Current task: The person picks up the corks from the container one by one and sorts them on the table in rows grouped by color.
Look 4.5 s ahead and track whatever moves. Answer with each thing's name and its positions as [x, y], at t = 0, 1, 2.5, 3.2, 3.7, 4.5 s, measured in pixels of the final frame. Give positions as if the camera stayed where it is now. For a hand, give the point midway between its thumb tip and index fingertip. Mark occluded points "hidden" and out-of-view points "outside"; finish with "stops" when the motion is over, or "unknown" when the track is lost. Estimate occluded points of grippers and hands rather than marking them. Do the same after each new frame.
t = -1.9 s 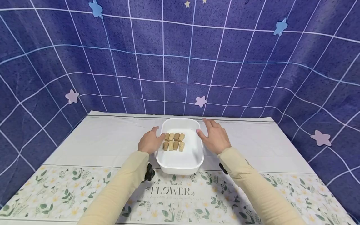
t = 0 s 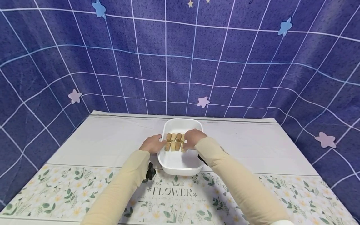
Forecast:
light tan cork: [183, 147] hidden [196, 125] [213, 128] [214, 135] [213, 140]
right hand: [181, 145] [181, 147] [195, 128] [210, 131] [211, 137] [210, 140]

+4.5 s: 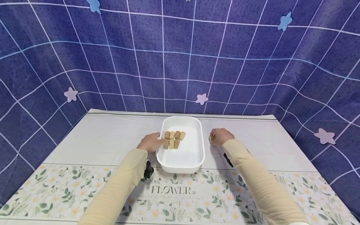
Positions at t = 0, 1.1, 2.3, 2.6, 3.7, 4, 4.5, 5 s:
right hand: [209, 138] [208, 136] [187, 127] [180, 130] [173, 141] [174, 145] [174, 146] [176, 142]

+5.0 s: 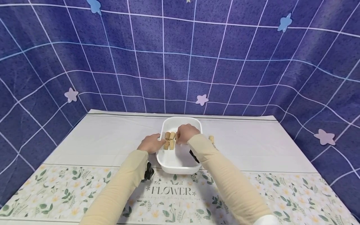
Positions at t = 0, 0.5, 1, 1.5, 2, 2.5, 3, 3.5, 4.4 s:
dark brown cork: [177, 140] [183, 133] [195, 125] [207, 127] [211, 135] [213, 146] [213, 151] stops
right hand: [176, 142] [182, 136] [192, 129] [203, 128] [208, 140] [210, 148] [210, 154] [209, 154] [208, 140]

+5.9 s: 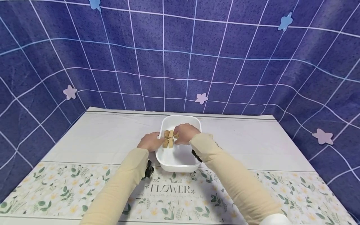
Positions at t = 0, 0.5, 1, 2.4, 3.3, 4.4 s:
light tan cork: [171, 143] [171, 143] [170, 143] [171, 138] [185, 128] [218, 130]
right hand: [172, 139] [169, 140] [169, 145] [171, 140] [182, 131] [214, 133]

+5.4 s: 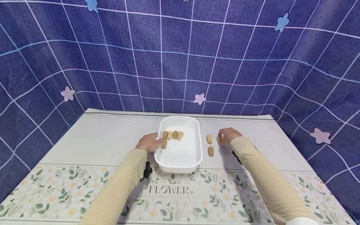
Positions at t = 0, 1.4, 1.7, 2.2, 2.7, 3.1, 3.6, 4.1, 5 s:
right hand: [217, 141] [217, 139] [216, 134] [206, 128] [196, 126] [188, 125] [181, 127] [177, 128] [177, 135]

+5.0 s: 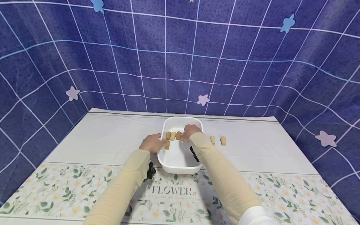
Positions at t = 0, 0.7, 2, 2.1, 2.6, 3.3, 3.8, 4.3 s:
light tan cork: [183, 137] hidden [186, 126] [189, 125] [197, 124] [211, 124] [222, 128] [231, 132]
right hand: [180, 136] [180, 138] [183, 129] [185, 128] [193, 125] [207, 126] [217, 130] [227, 134]

